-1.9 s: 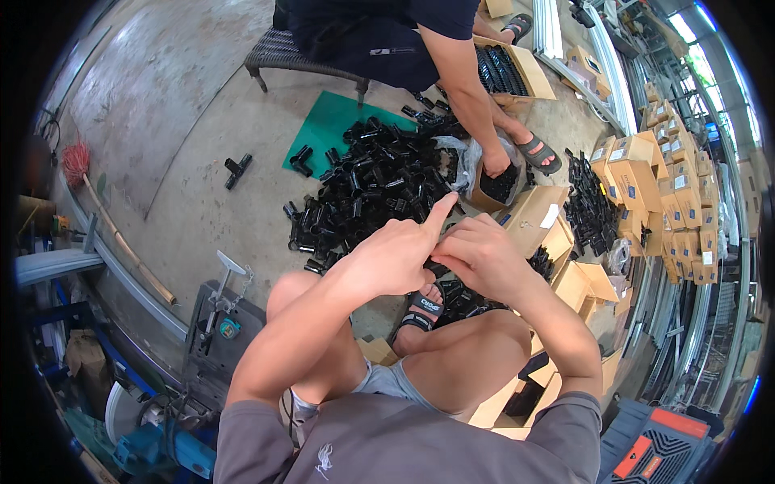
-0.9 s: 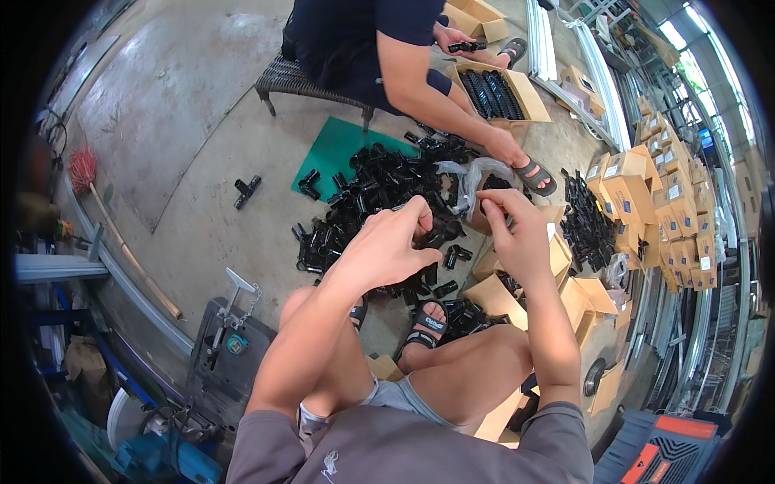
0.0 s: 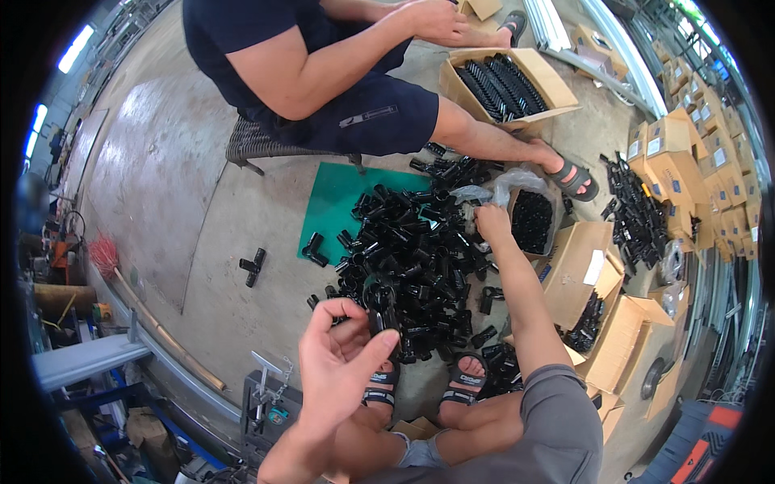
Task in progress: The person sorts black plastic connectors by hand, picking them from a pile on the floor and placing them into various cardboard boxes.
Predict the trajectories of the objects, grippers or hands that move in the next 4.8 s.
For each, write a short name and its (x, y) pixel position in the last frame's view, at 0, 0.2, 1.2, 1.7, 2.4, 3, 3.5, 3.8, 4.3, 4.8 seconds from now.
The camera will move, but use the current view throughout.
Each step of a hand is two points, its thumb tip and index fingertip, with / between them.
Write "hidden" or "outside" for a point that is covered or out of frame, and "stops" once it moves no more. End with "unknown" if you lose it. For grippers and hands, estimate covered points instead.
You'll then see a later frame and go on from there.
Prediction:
black plastic pipe connector: (381, 310) (392, 301) (432, 338) (443, 347) (454, 352) (452, 337) (459, 348) (440, 385) (417, 409) (463, 351)
left hand: (392, 333)/(362, 313) (402, 332)/(371, 308) (439, 367)/(408, 336) (448, 375)/(416, 348) (454, 379)/(425, 353) (447, 378)/(423, 351) (452, 379)/(435, 351) (417, 411)/(441, 359) (387, 436)/(422, 385) (459, 392)/(441, 367)
right hand: (479, 218)/(481, 216) (473, 216)/(473, 216) (473, 355)/(470, 340) (475, 356)/(472, 342) (481, 374)/(486, 361) (482, 349)/(481, 342) (483, 346)/(478, 334) (503, 350)/(504, 321) (483, 418)/(492, 419) (449, 356)/(442, 322)

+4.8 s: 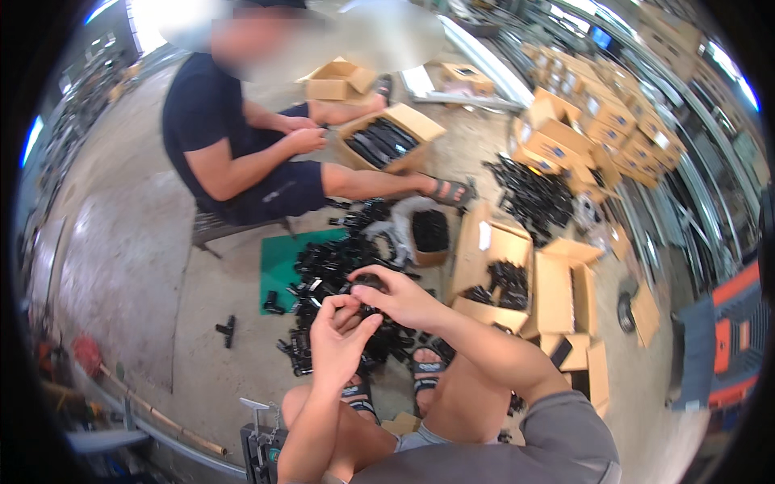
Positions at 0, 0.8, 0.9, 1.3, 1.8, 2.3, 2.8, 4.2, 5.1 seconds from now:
black plastic pipe connector: hidden hidden hidden hidden (482, 279) (372, 304) (352, 294) (393, 305) (392, 318)
left hand: (376, 319)/(357, 304) (409, 351)/(398, 312) (410, 349)/(399, 313) (407, 350)/(397, 317) (424, 346)/(415, 297) (385, 315)/(375, 288) (357, 306)/(346, 282) (399, 333)/(377, 290) (406, 342)/(388, 294)
right hand: (357, 291)/(351, 281) (504, 306)/(511, 308) (502, 291)/(506, 291) (491, 289)/(497, 287) (491, 281)/(496, 284) (383, 273)/(378, 286) (369, 315)/(370, 292) (400, 319)/(397, 278) (398, 324)/(393, 288)

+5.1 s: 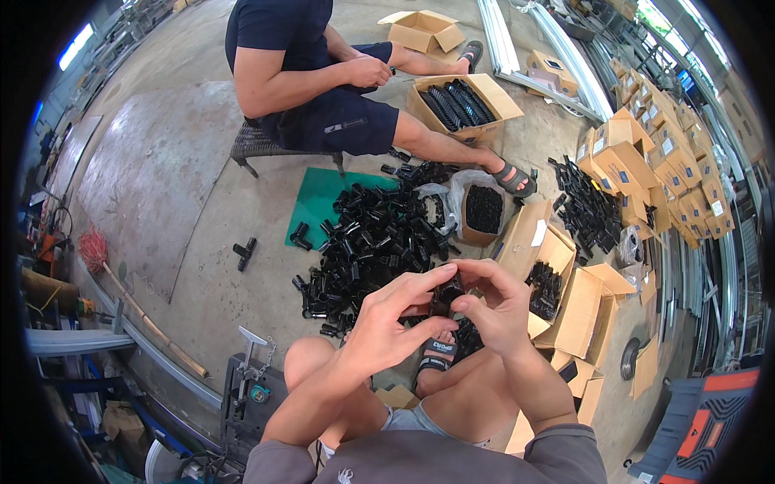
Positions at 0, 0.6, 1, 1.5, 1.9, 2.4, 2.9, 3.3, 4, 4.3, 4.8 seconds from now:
black plastic pipe connector: (446, 294) (446, 295) (447, 295) (428, 272) (413, 264) (397, 266) (382, 268) (386, 268) (413, 276) (405, 278) (402, 264)
left hand: (450, 324)/(451, 267) (451, 329)/(450, 266) (449, 327)/(449, 269) (435, 291)/(418, 240) (413, 274)/(402, 237) (396, 277)/(377, 235) (388, 280)/(368, 236) (390, 287)/(372, 242) (409, 293)/(412, 253) (408, 296)/(409, 261) (400, 287)/(389, 228)
right hand: (449, 303)/(455, 262) (447, 301)/(457, 261) (448, 304)/(457, 262) (440, 311)/(454, 257) (423, 306)/(433, 281) (412, 310)/(424, 282) (422, 303)/(409, 279) (423, 312)/(410, 291) (479, 221)/(475, 218) (475, 222)/(474, 219) (475, 195)/(477, 192)

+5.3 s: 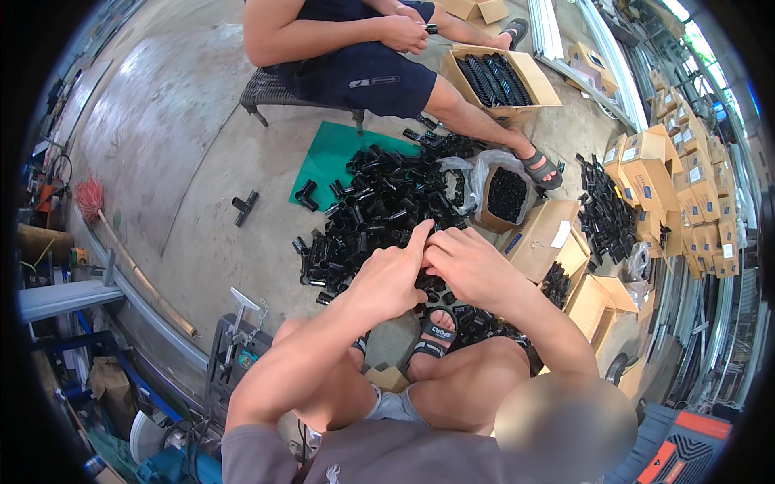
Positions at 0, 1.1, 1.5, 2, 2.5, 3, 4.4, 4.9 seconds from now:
black plastic pipe connector: (429, 278) (417, 280) (421, 268) (418, 245) (383, 237) (367, 230) (386, 209) (403, 215)
left hand: (418, 294)/(425, 222) (416, 290)/(419, 222) (417, 280)/(408, 245) (414, 273)/(396, 251) (388, 253)/(370, 235) (373, 250)/(354, 231) (395, 238)/(371, 217) (408, 249)/(384, 222)
right hand: (433, 272)/(432, 263) (422, 274)/(421, 265) (423, 272)/(428, 255) (443, 238)/(432, 220) (491, 202)/(488, 203) (461, 195)/(461, 196) (453, 221)/(449, 218) (451, 237)/(443, 213)

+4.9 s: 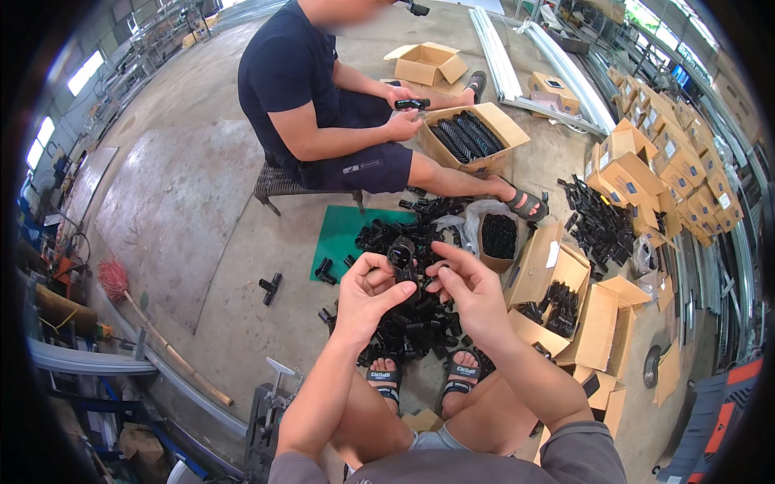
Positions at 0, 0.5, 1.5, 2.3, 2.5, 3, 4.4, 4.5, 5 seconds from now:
black plastic pipe connector: (403, 261) (417, 272) (414, 274) (414, 275) (414, 278) (416, 278) (434, 279) (445, 292) (528, 361)
left hand: (412, 285)/(390, 270) (426, 300)/(401, 278) (422, 303)/(398, 280) (423, 304)/(398, 284) (424, 307)/(399, 286) (424, 307)/(400, 287) (439, 314)/(422, 293) (446, 322)/(435, 299) (442, 327)/(437, 297)
right hand: (440, 270)/(432, 255) (436, 288)/(435, 276) (440, 290)/(436, 277) (436, 292)/(440, 288) (434, 298)/(439, 291) (434, 295)/(439, 285) (440, 281)/(443, 270) (439, 287)/(444, 278) (525, 351)/(536, 350)

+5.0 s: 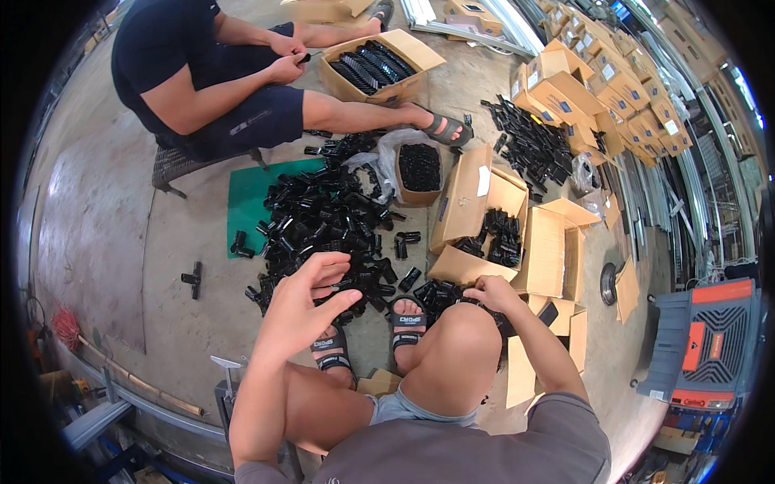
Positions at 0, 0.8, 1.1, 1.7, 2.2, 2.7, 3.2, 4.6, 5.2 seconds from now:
black plastic pipe connector: hidden hidden hidden (460, 247) (465, 225) (307, 237) (311, 233) (331, 239) (341, 244)
left hand: (357, 296)/(346, 259) (348, 292)/(344, 257) (350, 295)/(348, 260) (357, 296)/(353, 261) (363, 275)/(365, 251) (295, 241)/(309, 229) (299, 236)/(308, 221) (343, 263)/(317, 208) (351, 276)/(328, 222)
right hand: (468, 288)/(481, 285) (474, 256)/(477, 250) (472, 256)/(474, 247) (479, 252)/(483, 244) (486, 232)/(482, 220) (315, 245)/(321, 208) (327, 238)/(327, 211) (341, 233)/(334, 202) (343, 242)/(331, 214)

